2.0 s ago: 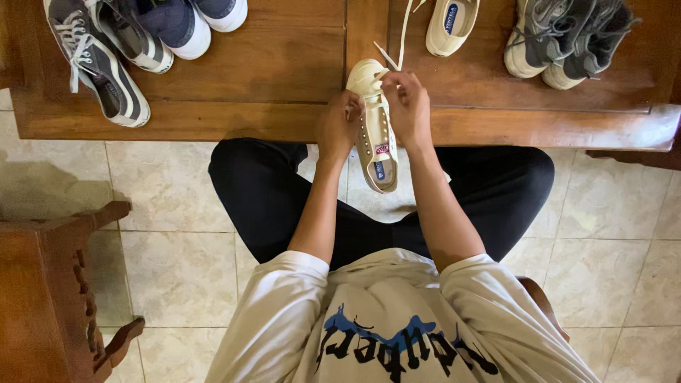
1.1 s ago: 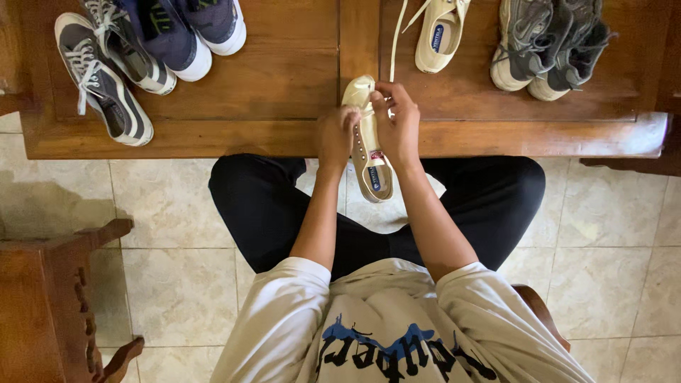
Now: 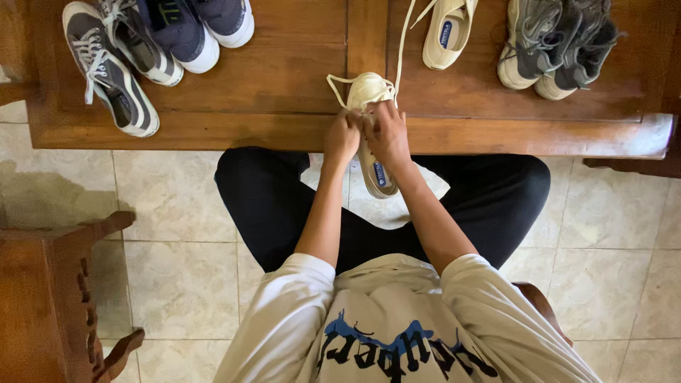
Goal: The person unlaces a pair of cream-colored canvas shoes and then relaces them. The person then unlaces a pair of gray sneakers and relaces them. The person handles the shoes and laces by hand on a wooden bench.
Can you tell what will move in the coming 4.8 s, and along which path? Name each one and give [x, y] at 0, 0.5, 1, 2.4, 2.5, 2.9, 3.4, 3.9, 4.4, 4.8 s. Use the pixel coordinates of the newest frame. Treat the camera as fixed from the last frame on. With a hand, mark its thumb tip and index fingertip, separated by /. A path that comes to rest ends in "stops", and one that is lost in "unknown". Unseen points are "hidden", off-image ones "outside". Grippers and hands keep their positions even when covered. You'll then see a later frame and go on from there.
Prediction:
cream shoelace: [370, 90] [370, 93] [374, 91] [374, 105] [372, 104] [385, 107] [355, 107] [346, 108] [375, 104] [377, 109]
left hand: [354, 117]/[356, 114] [335, 109]/[330, 112] [369, 106]/[363, 94] [266, 65]/[266, 44] [257, 66]/[248, 44] [344, 112]/[336, 101] [298, 91]/[281, 84] [380, 124]/[366, 102] [364, 123]/[362, 100] [364, 119]/[359, 107]
right hand: [366, 121]/[370, 111] [370, 126]/[381, 112] [401, 115]/[401, 105] [474, 91]/[481, 69] [439, 100]/[460, 75] [380, 125]/[392, 112] [398, 118]/[409, 102] [398, 108]/[399, 105] [443, 93]/[435, 96] [380, 114]/[380, 98]

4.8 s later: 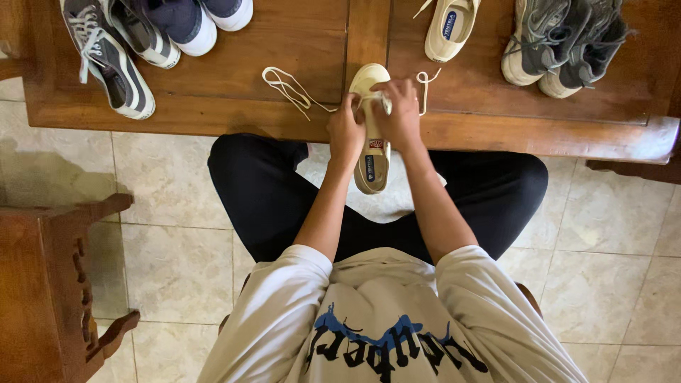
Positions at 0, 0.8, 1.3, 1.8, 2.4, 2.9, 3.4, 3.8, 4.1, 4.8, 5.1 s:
cream canvas shoe: [371, 128] [373, 129] [372, 128] [370, 127] [371, 129] [373, 128] [375, 135] [374, 137] [375, 139] stops
cream shoelace: [375, 98] [368, 97] [368, 94] [382, 91] [388, 89] [394, 82] [407, 80] [415, 85] [422, 85] stops
right hand: [377, 103]/[377, 87] [371, 98]/[376, 92] [373, 99]/[376, 90] [384, 94]/[388, 78] [386, 100]/[385, 86] [386, 97]/[389, 79] [379, 105]/[380, 94] [378, 110]/[384, 92] [377, 102]/[384, 90] [386, 99]/[399, 78] [376, 99]/[389, 83]

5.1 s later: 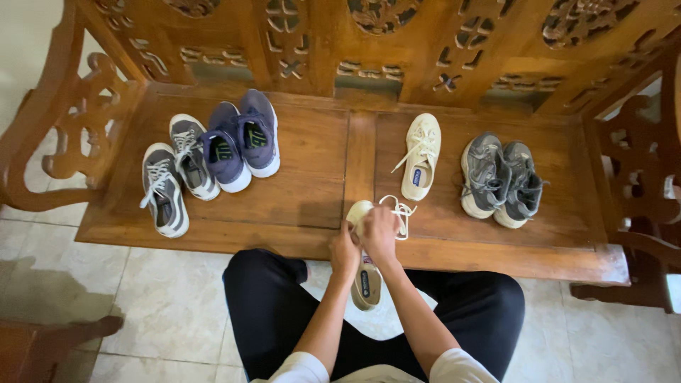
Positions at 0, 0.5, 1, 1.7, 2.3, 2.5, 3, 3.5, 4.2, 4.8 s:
cream shoelace: [398, 213] [398, 218] [383, 222] [382, 220] [382, 219] [382, 222] [344, 203] [332, 220] [334, 220] [334, 230]
left hand: [354, 232]/[353, 227] [356, 231]/[355, 228] [353, 234]/[354, 219] [352, 236]/[352, 222] [370, 225]/[368, 211] [366, 217]/[364, 215] [286, 179]/[260, 182] [371, 238]/[367, 234] stops
right hand: [363, 224]/[372, 213] [357, 233]/[364, 224] [384, 213]/[386, 211] [378, 238]/[382, 233] [396, 209]/[401, 218] [403, 208]/[405, 222] [409, 206]/[412, 217] [379, 239]/[384, 235] [387, 228]/[387, 226] [384, 230]/[386, 227]

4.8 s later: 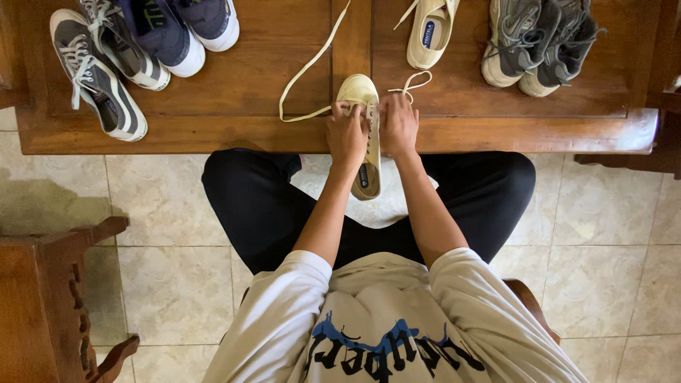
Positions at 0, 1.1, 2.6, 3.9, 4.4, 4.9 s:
cream canvas shoe: [361, 136] [359, 136] [359, 135] [359, 134] [371, 112] [367, 108]
cream shoelace: [319, 111] [386, 100] [401, 100] [401, 95] [387, 86] [375, 95]
left hand: [369, 122]/[362, 112] [366, 122]/[360, 111] [366, 123]/[361, 113] [369, 152]/[343, 118] [380, 124]/[355, 93] [351, 135]/[342, 107]
right hand: [384, 108]/[387, 104] [391, 104]/[393, 100] [392, 106]/[408, 90] [397, 124]/[400, 107] [399, 112]/[411, 96] [381, 126]/[387, 98]

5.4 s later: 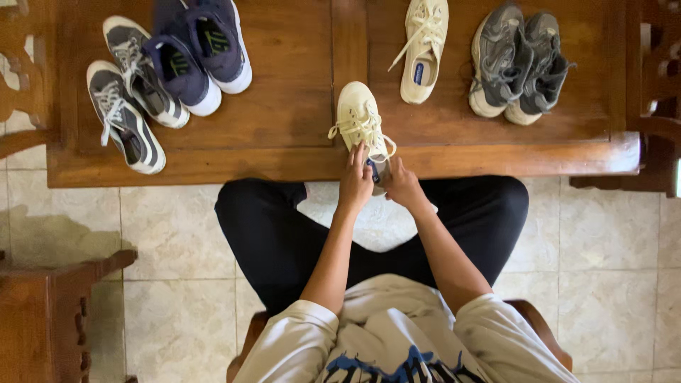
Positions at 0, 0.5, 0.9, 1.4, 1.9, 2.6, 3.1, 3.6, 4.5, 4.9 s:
cream canvas shoe: [363, 136] [388, 61] [388, 50] [393, 42] [393, 42] [393, 42] [393, 42] [393, 42] [370, 44] [370, 33]
cream canvas shoe: [424, 48] [424, 48] [424, 48] [424, 48] [424, 48] [424, 48] [424, 48] [424, 48] [405, 54] [407, 42]
gray running sneaker: [498, 61] [498, 61] [498, 61] [498, 61] [498, 61] [498, 61] [498, 61] [498, 61] [468, 83] [441, 106]
gray running sneaker: [538, 70] [538, 70] [538, 70] [538, 70] [538, 70] [538, 70] [538, 70] [538, 70] [507, 109] [480, 131]
left hand: [368, 165]/[362, 138] [384, 137]/[372, 112] [387, 132]/[376, 109] [386, 134]/[378, 113] [355, 154]/[361, 162] [297, 168]/[288, 146] [256, 149]/[246, 135] [352, 159]/[344, 136] [394, 109]/[351, 93] [401, 79]/[360, 88]
right hand: [386, 174]/[390, 159] [395, 99]/[403, 90] [382, 111]/[384, 95] [387, 114]/[394, 87] [388, 167]/[398, 133] [318, 182]/[314, 153] [281, 168]/[273, 149] [373, 156]/[378, 139] [450, 127]/[467, 123] [424, 156]/[441, 150]

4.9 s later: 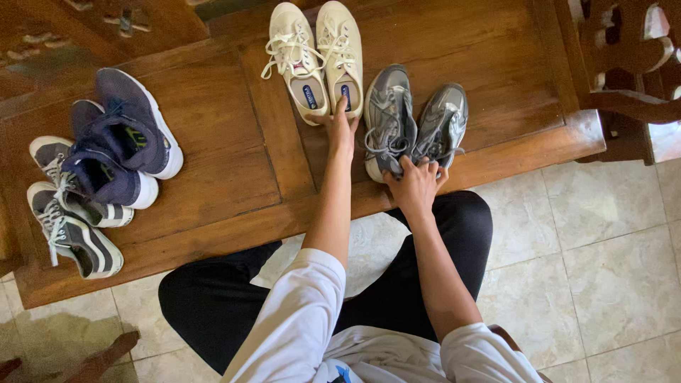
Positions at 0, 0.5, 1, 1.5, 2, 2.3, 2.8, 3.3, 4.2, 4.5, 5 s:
cream canvas shoe: [299, 63] [291, 92] stops
cream canvas shoe: [340, 60] [335, 80] stops
gray running sneaker: [388, 122] [367, 139] [237, 179] [243, 172] [229, 180] [211, 170] [217, 180] stops
gray running sneaker: [439, 133] [415, 145] [286, 157] [280, 162] [298, 157] [310, 164] [314, 178] [303, 193] [303, 193] [307, 187] [315, 177]
gray shoelace: hidden hidden [267, 188] [267, 188] [267, 188] [267, 188] [313, 193] [296, 196] [284, 197] [374, 154] [390, 148]
left hand: [346, 98]/[312, 112] [314, 153]/[314, 138] [279, 197]/[253, 181] [268, 198]/[247, 183] [283, 197]/[252, 186] [253, 200]/[209, 184] [316, 216]/[296, 202] [239, 197]/[240, 193] [207, 194]/[199, 182] [310, 188]/[294, 171] [335, 185]/[318, 169]
right hand: [386, 174]/[402, 164] [367, 193]/[383, 178] [288, 215]/[284, 203] [293, 224]/[279, 204] [322, 178]/[324, 151] [335, 185]/[334, 170] [358, 172]/[362, 181] [414, 150]/[411, 157] [350, 184]/[354, 198] [405, 138]/[416, 127] [358, 179]/[349, 169]

